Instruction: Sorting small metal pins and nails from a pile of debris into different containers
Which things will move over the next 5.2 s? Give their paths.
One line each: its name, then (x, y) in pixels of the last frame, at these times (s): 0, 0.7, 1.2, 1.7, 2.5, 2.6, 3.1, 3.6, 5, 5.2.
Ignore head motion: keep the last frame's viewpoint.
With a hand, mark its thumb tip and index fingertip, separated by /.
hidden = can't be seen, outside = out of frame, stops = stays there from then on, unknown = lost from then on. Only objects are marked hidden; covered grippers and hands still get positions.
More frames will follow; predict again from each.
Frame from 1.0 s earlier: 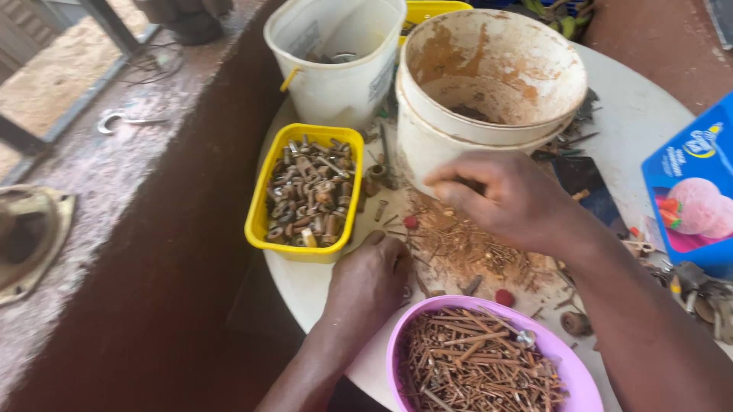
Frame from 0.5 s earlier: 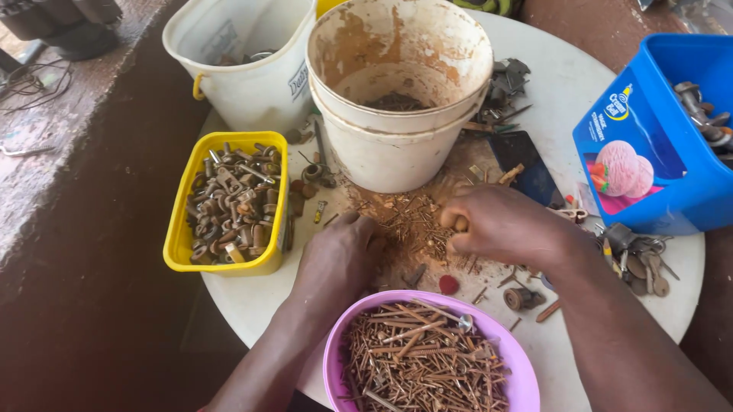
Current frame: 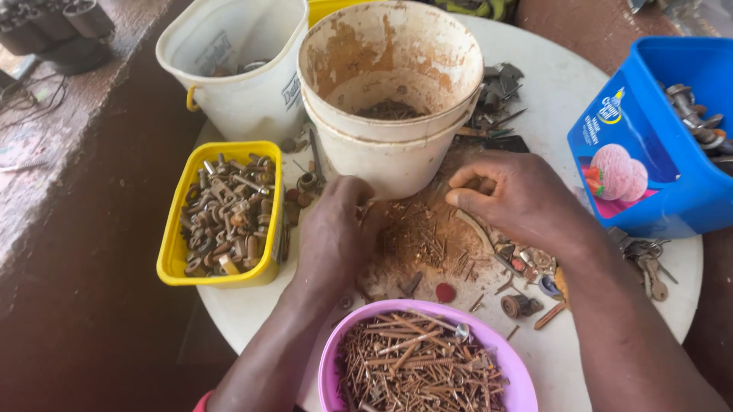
small bunch of thin rusty nails: hidden hidden hidden (409, 180) (381, 169) (380, 171) (384, 178) (390, 182) (384, 179) (384, 178)
left hand: (382, 206)/(368, 193) (350, 166)/(355, 167) (383, 195)/(381, 203) (405, 191)/(408, 181) (387, 176)/(385, 158) (385, 178)/(385, 161) (382, 177)/(383, 169) (392, 187)/(390, 174) (389, 185)/(387, 171) (387, 182)/(384, 169)
right hand: (454, 199)/(452, 190) (450, 162)/(441, 159) (424, 187)/(426, 194) (417, 189)/(414, 179) (417, 188)/(410, 188) (420, 193)/(416, 195) (424, 203)/(413, 200) (425, 182)/(422, 191) (395, 238)/(394, 224) (385, 237)/(388, 230)

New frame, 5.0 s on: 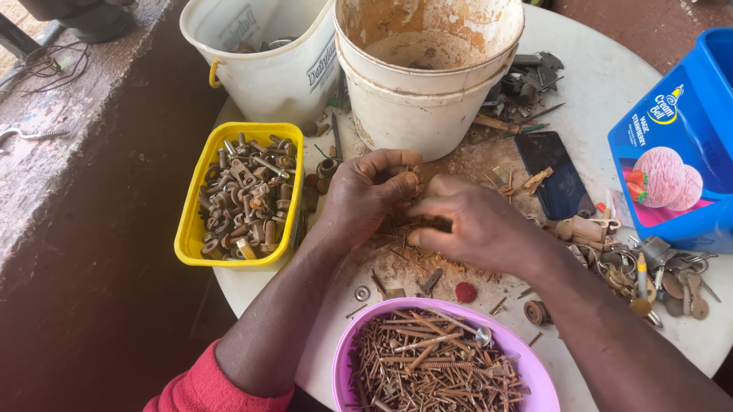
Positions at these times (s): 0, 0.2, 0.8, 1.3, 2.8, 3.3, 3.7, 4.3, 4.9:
small bunch of thin rusty nails: (411, 171) (412, 169) (406, 169) (418, 182) (413, 172) (419, 180) (424, 189) (425, 187) (418, 177)
thin rusty nail: hidden hidden hidden hidden (430, 233) (433, 215) (432, 192) (428, 184) hidden
left hand: (416, 177)/(415, 162) (415, 174)/(412, 159) (410, 171)/(411, 154) (424, 187)/(426, 161) (412, 178)/(421, 162) (416, 185)/(428, 172) (425, 193)/(441, 183) (429, 200)/(439, 183) (413, 175)/(423, 171)
right hand: (420, 233)/(420, 219) (410, 232)/(412, 225) (420, 211)/(408, 206) (434, 180)/(425, 171) (435, 232)/(433, 231) (448, 199)/(441, 203) (442, 181)/(436, 184) (441, 192)/(441, 177) (469, 254)/(476, 254)

